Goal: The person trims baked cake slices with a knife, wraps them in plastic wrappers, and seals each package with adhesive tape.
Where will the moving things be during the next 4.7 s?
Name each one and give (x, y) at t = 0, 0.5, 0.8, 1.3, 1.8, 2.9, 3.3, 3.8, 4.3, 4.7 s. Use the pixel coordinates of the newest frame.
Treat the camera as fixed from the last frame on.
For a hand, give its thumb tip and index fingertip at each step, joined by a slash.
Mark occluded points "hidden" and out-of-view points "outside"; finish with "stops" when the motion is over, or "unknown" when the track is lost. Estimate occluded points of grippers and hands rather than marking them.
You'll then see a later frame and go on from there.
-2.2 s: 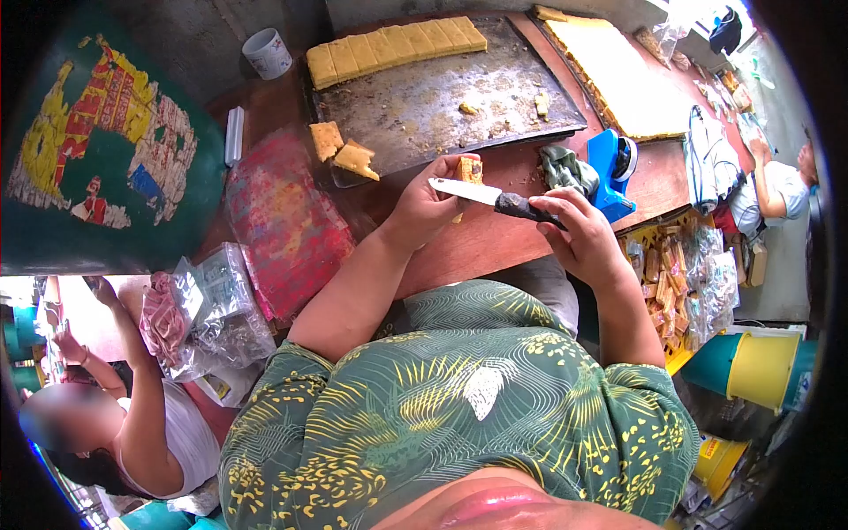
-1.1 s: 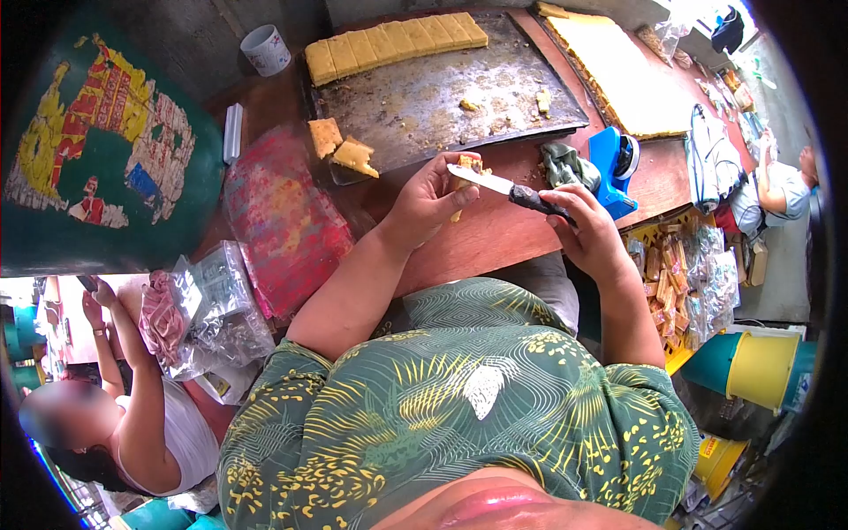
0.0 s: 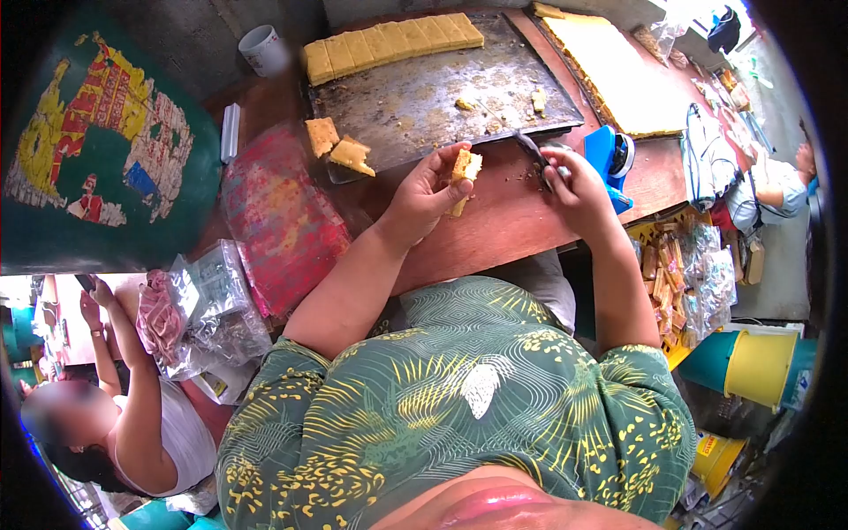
yellow cake slice: (462, 180) (437, 184) (418, 212) (551, 163) (420, 218) (542, 168) (541, 170) (539, 168) (529, 177) (457, 222)
black-handled knife: (533, 150) (503, 96) stops
clear plastic wrapper: hidden hidden hidden hidden hidden (284, 210) (286, 213) (263, 196) (457, 233) (458, 229)
left hand: (467, 183)/(468, 148) (431, 182)/(419, 147) (395, 222)/(381, 190) (345, 369)/(351, 367) (304, 211)/(282, 206) (292, 205)/(288, 211) (293, 209)/(287, 213) (250, 188)/(263, 183) (445, 261)/(426, 212) (433, 266)/(407, 219)
right hand: (547, 171)/(543, 153) (443, 228)/(451, 163) (423, 251)/(414, 196) (541, 186)/(557, 150) (432, 239)/(426, 190) (550, 175)/(541, 153) (549, 176)/(541, 157) (547, 175)/(541, 150) (522, 205)/(533, 162) (468, 238)/(458, 196)

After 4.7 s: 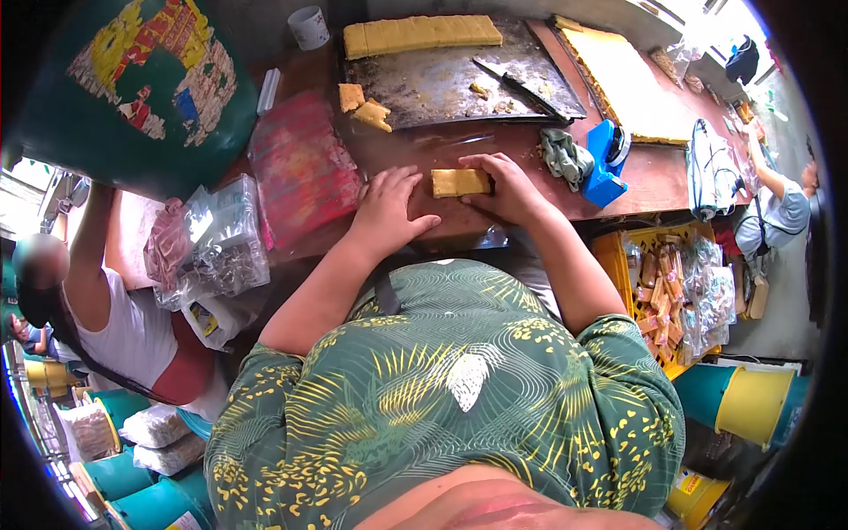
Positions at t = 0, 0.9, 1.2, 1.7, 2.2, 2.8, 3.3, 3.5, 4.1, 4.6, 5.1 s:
yellow cake slice: (460, 183) (460, 181) (465, 180) (462, 185) (457, 184) (457, 192) (464, 179) (488, 163) (478, 202) stops
clear plastic wrapper: (460, 189) (460, 167) (463, 173) (463, 184) (461, 183) (460, 192) (464, 179) (488, 163) (478, 202) stops
left hand: (433, 221)/(415, 176) (438, 153)/(443, 140) (454, 180)/(470, 143) (426, 173)/(424, 156) (418, 181)/(416, 172) (421, 212)/(424, 200) (446, 177)/(438, 161) (459, 169)/(468, 156) (477, 224)/(481, 172) stops
right hand: (469, 200)/(462, 159) (481, 179)/(484, 168) (474, 179)/(476, 165) (493, 176)/(497, 174) (489, 188)/(494, 183) (495, 209)/(482, 197) (473, 226)/(489, 184) (495, 190)/(522, 147) (555, 191)/(551, 169) (623, 148)/(625, 128) (626, 127)/(621, 123)

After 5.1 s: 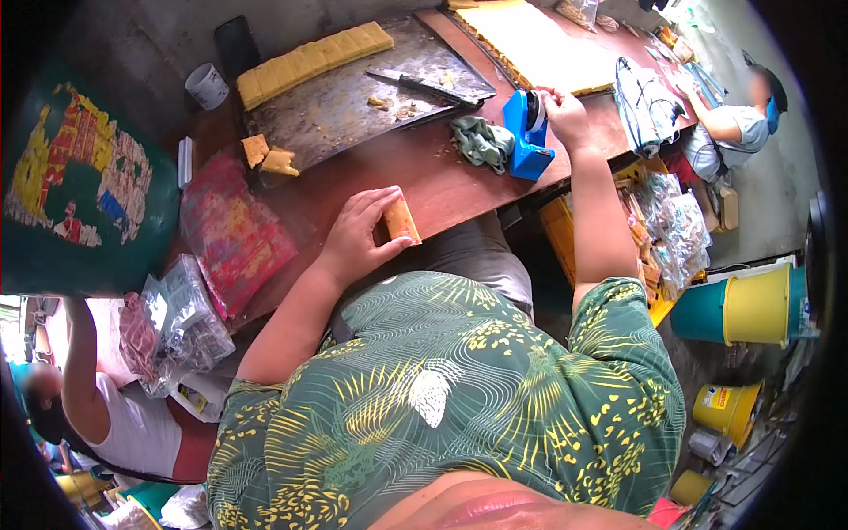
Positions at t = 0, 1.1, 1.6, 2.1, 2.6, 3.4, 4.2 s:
right hand: (539, 91)/(534, 88) (540, 127)/(545, 123) (547, 157)/(548, 156) (535, 184)/(538, 181) (541, 166)/(544, 169) (541, 151)/(546, 152) (526, 133)/(530, 134)

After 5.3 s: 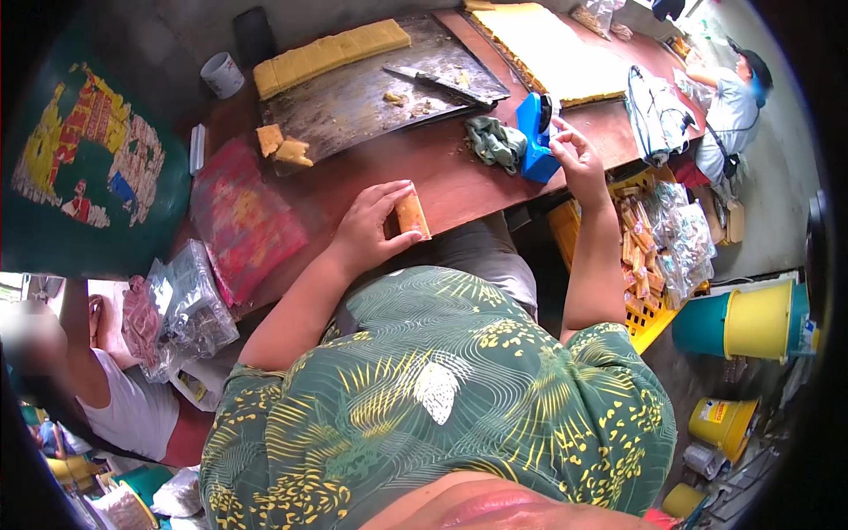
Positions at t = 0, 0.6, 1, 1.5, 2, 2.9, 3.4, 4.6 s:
right hand: (552, 143)/(555, 147) (545, 163)/(548, 162) (547, 167)/(549, 165) (547, 167)/(551, 167) (546, 168)/(552, 168) (549, 181)/(552, 183) (413, 248)/(412, 239) (410, 219)/(415, 217)

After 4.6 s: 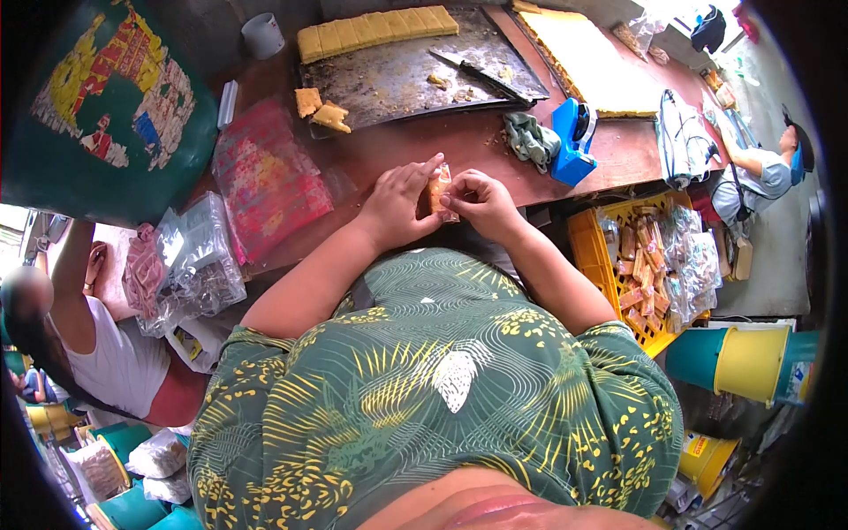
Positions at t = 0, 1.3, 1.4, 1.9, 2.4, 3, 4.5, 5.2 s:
clear plastic wrapper: (443, 193) (443, 203) (443, 204) (444, 204) (443, 204) (454, 193) (455, 192) (460, 187)
left hand: (444, 217)/(440, 153) (422, 206)/(437, 158) (421, 207)/(437, 158) (426, 210)/(441, 163) (427, 211)/(441, 165) (428, 197)/(429, 167) (433, 196)/(434, 166) (434, 193)/(434, 166)
right hand: (442, 199)/(447, 198) (454, 175)/(466, 170) (470, 173)/(478, 171) (467, 209)/(457, 193) (476, 219)/(462, 220) (566, 177)/(566, 186) (641, 121)/(643, 125) (645, 136)/(655, 147)

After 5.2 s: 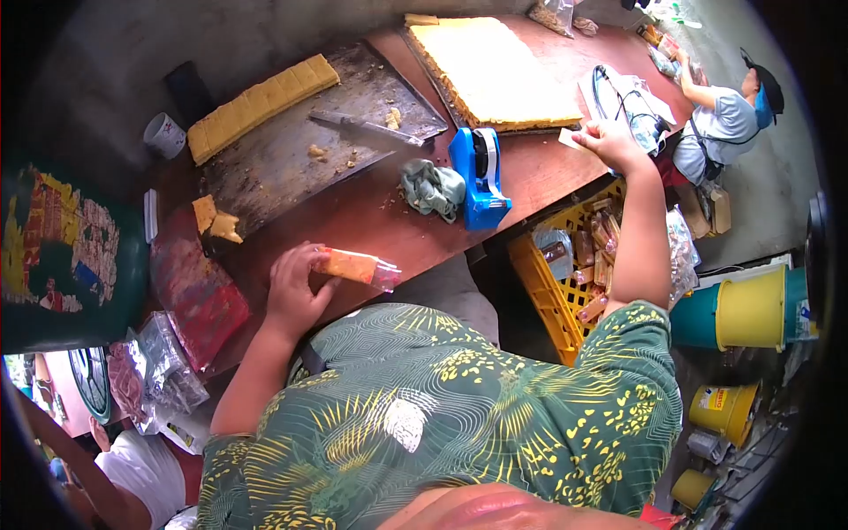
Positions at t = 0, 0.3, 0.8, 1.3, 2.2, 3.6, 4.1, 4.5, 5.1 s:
yellow cake slice: (347, 265) (323, 241) stops
clear plastic wrapper: (358, 268) (333, 239) (333, 236) (319, 238) stops
nearly empty tape roll: (486, 154) (486, 154) (492, 125) (305, 283) (197, 370) hidden hidden hidden hidden
black tape spool: (481, 154) (481, 154) (487, 126) (308, 284) (299, 320) (344, 288) (525, 162) stops
full tape roll: (572, 139) (522, 169) (517, 178) stops
left hand: (334, 280)/(323, 257) (306, 263)/(295, 246) (310, 266)/(290, 235) (258, 289)/(291, 277) (197, 396)/(212, 391) (167, 434)/(162, 429) (186, 378)/(184, 373) (205, 379)/(205, 375) (212, 362)/(212, 356)
right hand: (572, 138)/(587, 146) (517, 180)/(520, 169) (497, 121)/(508, 108) (328, 280)/(309, 253) (298, 356)/(268, 304) (336, 328)/(322, 258) (507, 178)/(532, 146) (501, 175)/(528, 141) (506, 165)/(524, 142)

